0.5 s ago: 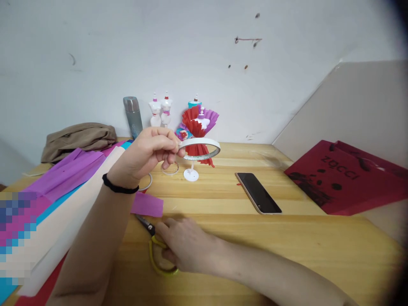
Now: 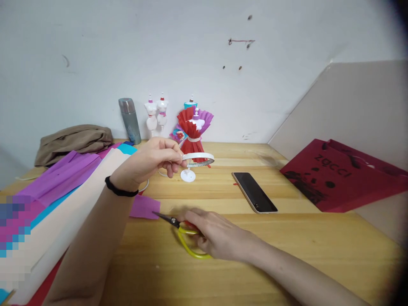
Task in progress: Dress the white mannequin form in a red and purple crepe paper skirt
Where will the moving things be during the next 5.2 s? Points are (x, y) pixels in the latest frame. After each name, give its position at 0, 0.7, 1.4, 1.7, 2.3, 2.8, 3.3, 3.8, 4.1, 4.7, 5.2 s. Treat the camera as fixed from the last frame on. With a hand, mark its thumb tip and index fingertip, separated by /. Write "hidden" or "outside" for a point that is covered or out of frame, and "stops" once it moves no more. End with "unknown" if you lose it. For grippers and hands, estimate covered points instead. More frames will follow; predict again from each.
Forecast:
white tape roll: (198, 159) (196, 163) (194, 173) (186, 162) (196, 174) (207, 186) (209, 190) (210, 185) (211, 187) (212, 190) (212, 190)
scissors with red and yellow handles: (183, 229) (211, 217) (234, 207) (211, 222) (198, 214) (201, 212) stops
left hand: (185, 159)/(183, 164) (187, 166)/(186, 169) (191, 175)/(186, 177) (180, 164)/(174, 168) (188, 176)/(181, 180) (199, 185)/(195, 189) (197, 184)/(193, 187) (195, 182)/(188, 188) (196, 185)/(186, 189) (199, 187)/(197, 189) (201, 188)/(196, 186)
right hand: (200, 238)/(175, 223) (204, 230)/(200, 220) (237, 209)/(214, 199) (203, 226)/(195, 208) (203, 219)/(191, 200) (226, 184)/(214, 180) (227, 188)/(221, 196) (222, 187)/(224, 192) (224, 190)/(226, 195) (235, 189)/(226, 196) (233, 189)/(226, 198)

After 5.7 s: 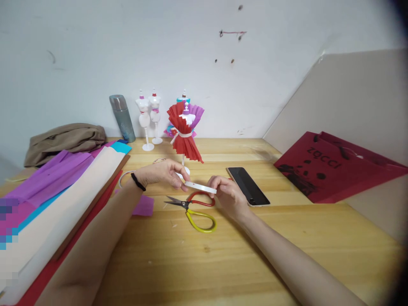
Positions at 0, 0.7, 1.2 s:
white tape roll: (200, 187) (200, 175) (201, 178)
left hand: (183, 189)/(188, 182) (167, 164)/(162, 168) (190, 178)/(195, 177)
right hand: (218, 187)/(214, 192) (210, 183)/(204, 181) (213, 185)/(207, 185)

